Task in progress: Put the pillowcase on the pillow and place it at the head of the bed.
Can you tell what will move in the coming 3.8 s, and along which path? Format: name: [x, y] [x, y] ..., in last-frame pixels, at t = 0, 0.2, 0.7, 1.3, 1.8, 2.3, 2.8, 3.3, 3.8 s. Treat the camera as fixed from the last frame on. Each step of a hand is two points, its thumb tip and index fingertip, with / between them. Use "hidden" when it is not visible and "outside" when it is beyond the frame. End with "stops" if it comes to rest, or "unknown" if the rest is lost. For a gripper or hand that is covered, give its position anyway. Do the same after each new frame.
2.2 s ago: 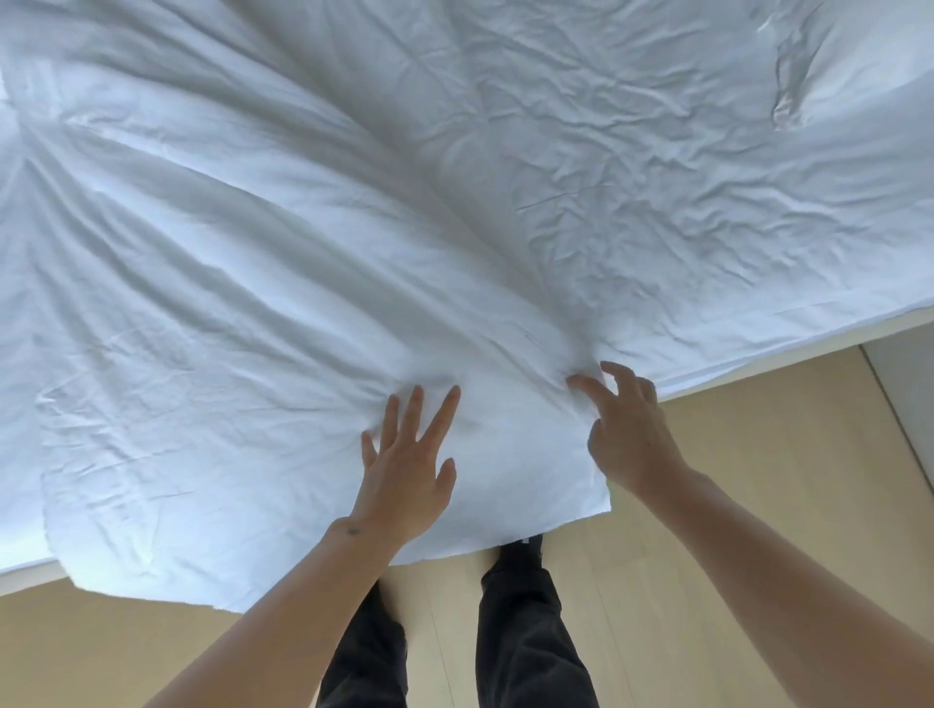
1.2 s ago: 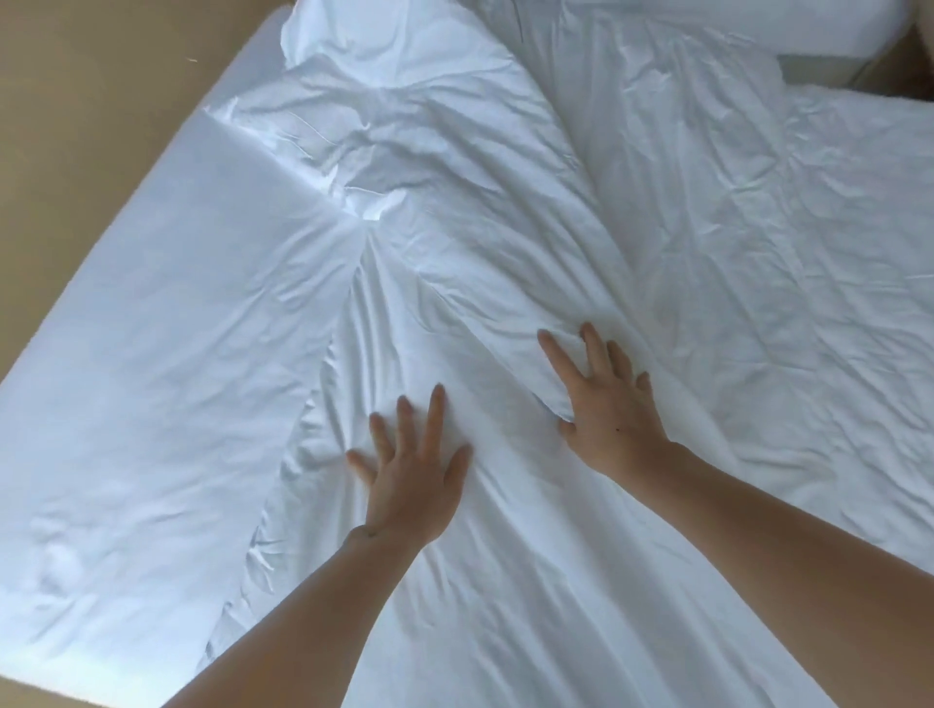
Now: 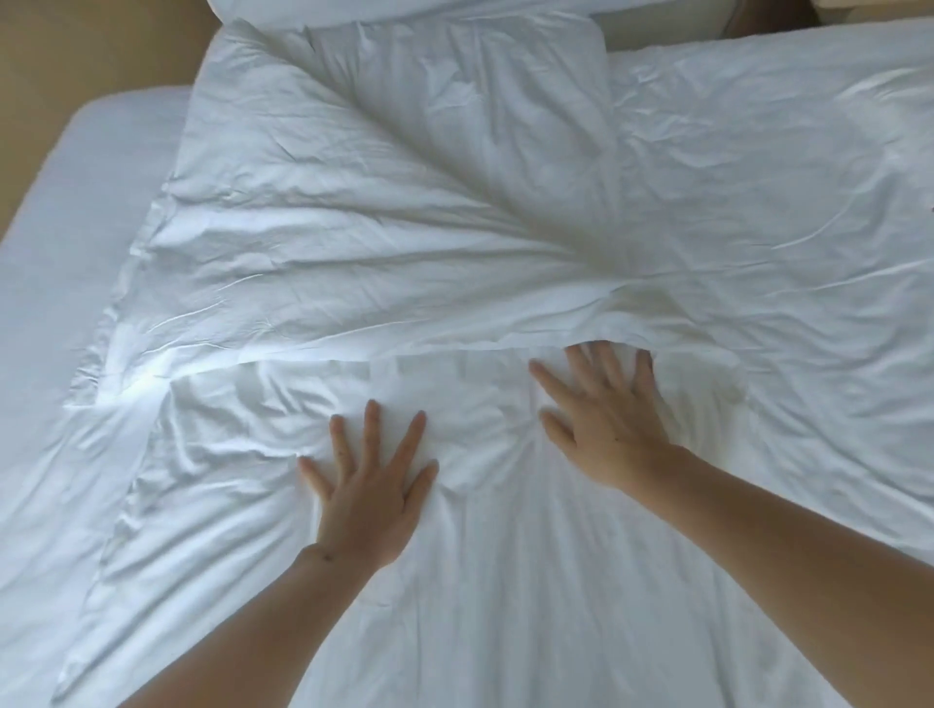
white duvet: [423, 358] [404, 344] [308, 289] [258, 252] [254, 235] [457, 115] [469, 218] [461, 263] [403, 251]
left hand: [427, 464]/[416, 410] [389, 419]/[392, 369] [137, 348]/[123, 312] [144, 315]/[119, 296] [67, 270]/[26, 241] [255, 77]/[222, 11] [420, 242]/[408, 213] [407, 311]/[407, 280] [400, 324]/[402, 286]
right hand: [551, 416]/[540, 368] [513, 407]/[463, 374] [229, 303]/[209, 233] [221, 329]/[220, 273] [265, 283]/[160, 268] outside [518, 184]/[516, 154] [527, 278]/[534, 244] [617, 276]/[657, 243]

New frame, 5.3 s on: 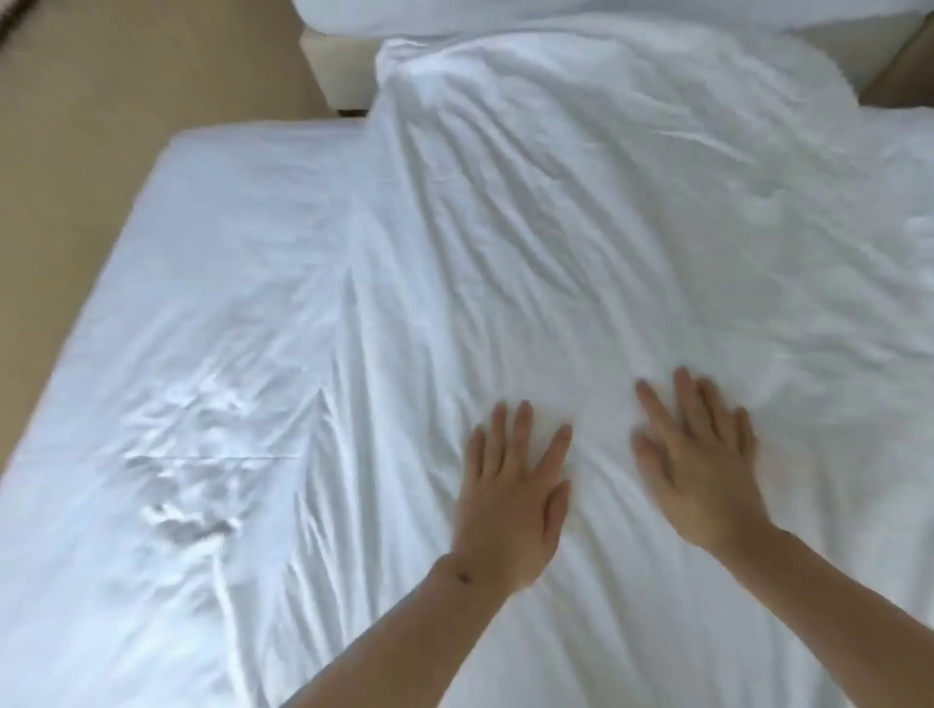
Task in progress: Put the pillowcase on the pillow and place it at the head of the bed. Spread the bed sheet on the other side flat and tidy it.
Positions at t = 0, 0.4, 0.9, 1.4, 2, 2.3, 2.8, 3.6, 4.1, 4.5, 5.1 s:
white duvet: [598, 409] [551, 341] [546, 277] [561, 180] [539, 156] [521, 127] [500, 145] [505, 131] [534, 144] [570, 153] [592, 189]
left hand: [561, 482]/[561, 429] [407, 330]/[398, 295] [503, 151]/[495, 119] [472, 103]/[468, 83] [468, 130]/[465, 113] [439, 48]/[433, 38] [391, 72]/[392, 36] [373, 1]/outside [504, 113]/[487, 97] [484, 119]/[476, 110] [477, 114]/[464, 107]
right hand: [635, 440]/[637, 392] [574, 271]/[585, 233] [589, 157]/[608, 122] [634, 81]/[628, 85] [581, 123]/[587, 113] [583, 124]/[589, 111] [583, 124]/[592, 117] [585, 121]/[589, 112] [586, 122]/[588, 113] [675, 97]/[667, 77] [738, 185]/[750, 158]

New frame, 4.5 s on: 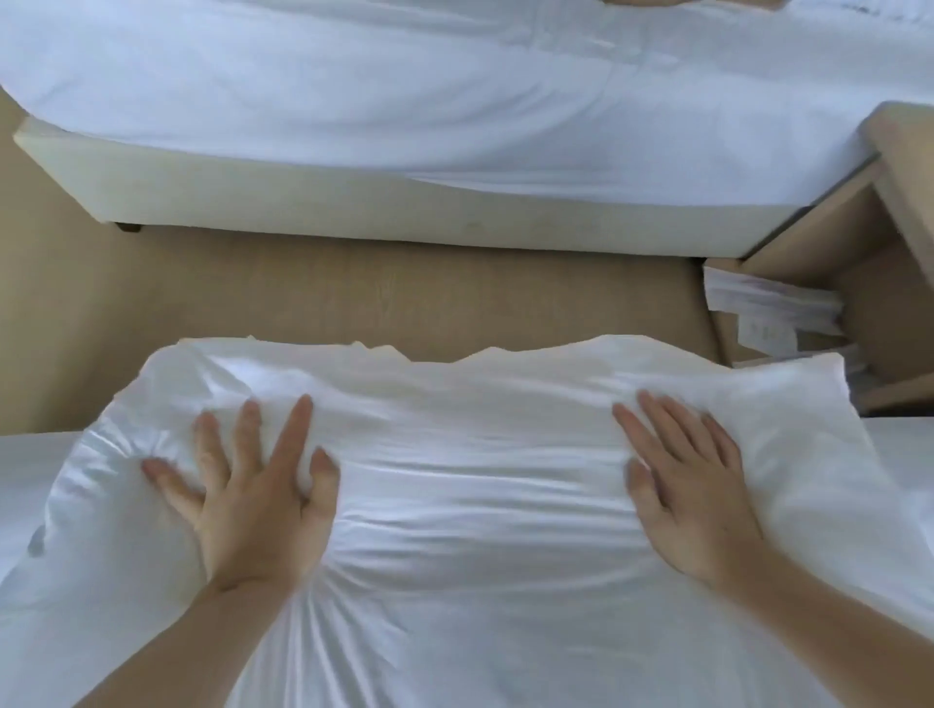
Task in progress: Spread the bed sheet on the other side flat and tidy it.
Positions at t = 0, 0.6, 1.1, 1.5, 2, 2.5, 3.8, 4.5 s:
white duvet: [474, 555] [518, 643] [464, 700] outside outside hidden hidden hidden
left hand: [317, 456]/[307, 409] [299, 459]/[280, 411] outside outside outside unknown
right hand: [641, 457]/[622, 404] [763, 668]/[765, 591] [768, 670]/[781, 596] [794, 693]/[809, 622] outside unknown

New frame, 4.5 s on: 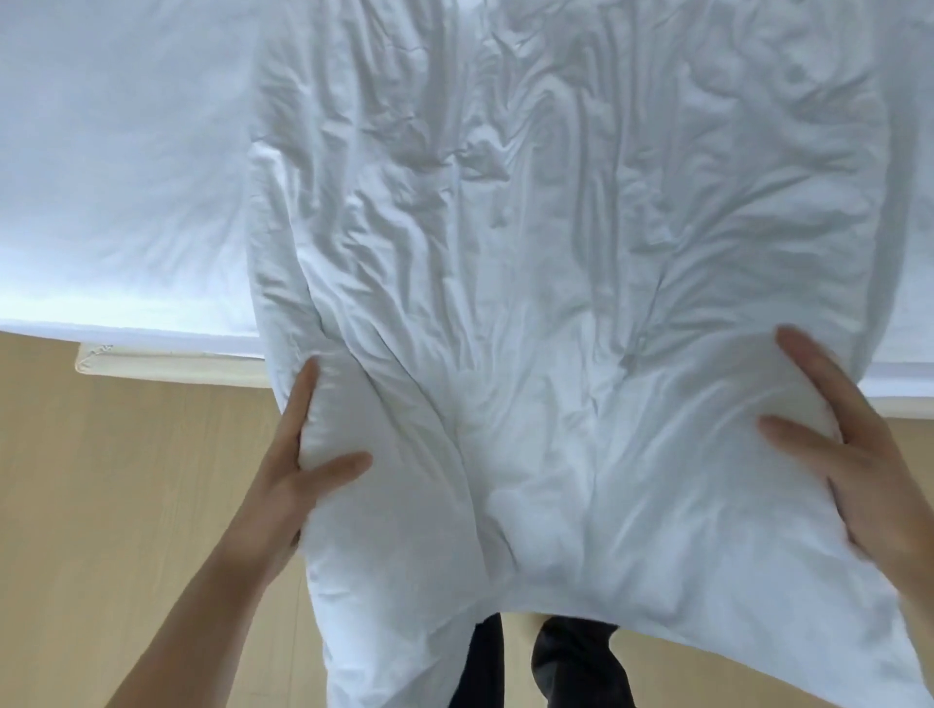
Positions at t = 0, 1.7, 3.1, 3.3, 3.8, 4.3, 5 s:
white duvet: [569, 263] hidden outside outside outside outside outside

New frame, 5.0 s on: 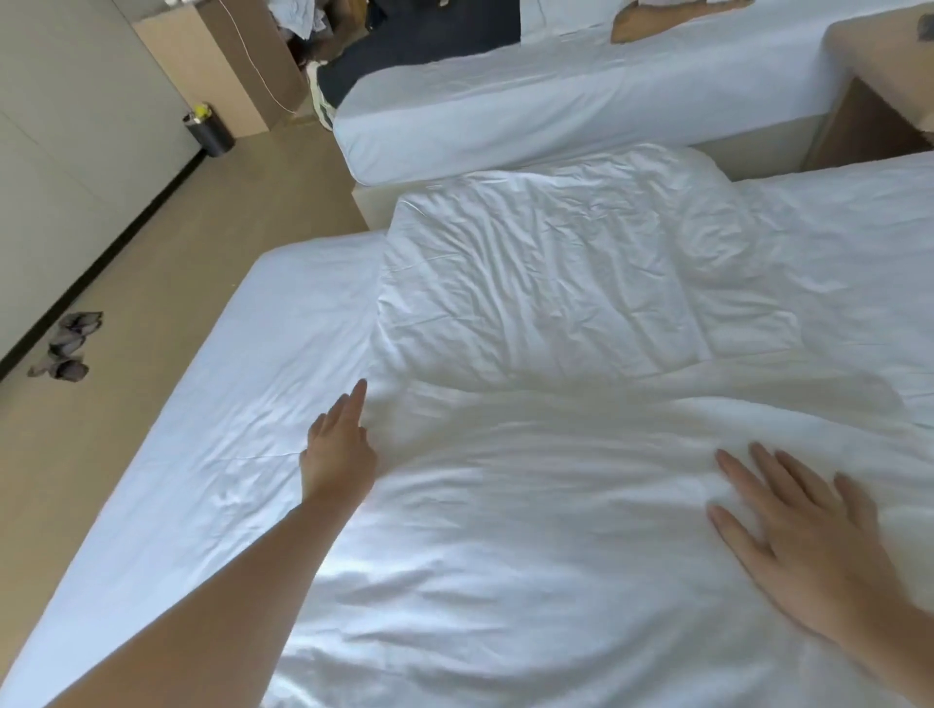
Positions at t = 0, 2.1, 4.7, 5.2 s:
white duvet: [584, 467] [599, 692] hidden [625, 536]
left hand: [356, 436]/[360, 381] outside unknown
right hand: [718, 508]/[716, 458] outside unknown

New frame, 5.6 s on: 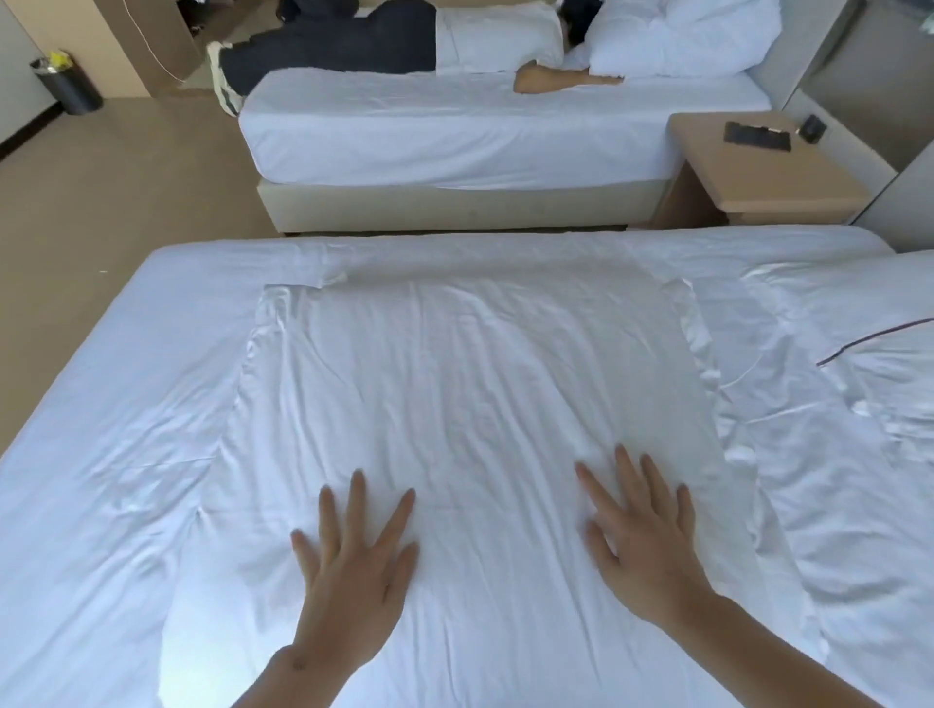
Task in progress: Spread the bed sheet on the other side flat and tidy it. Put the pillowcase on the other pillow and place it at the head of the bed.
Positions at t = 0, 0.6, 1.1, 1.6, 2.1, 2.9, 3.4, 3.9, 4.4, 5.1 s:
white duvet: [482, 489] [483, 391] [480, 366] [477, 388] [463, 484] [440, 406] stops
white pillow with dark piping: [868, 350] [868, 350] [868, 350] [868, 350] [868, 350] [868, 350] [868, 350] outside outside hidden
left hand: [415, 552]/[413, 496] [408, 353]/[398, 324] [395, 346]/[388, 318] [398, 339]/[392, 312] [373, 587]/[370, 535] outside outside outside outside unknown
right hand: [591, 525]/[581, 466] [569, 338]/[572, 309] [562, 326]/[563, 304] [561, 327]/[562, 303] [557, 597]/[561, 548] unknown

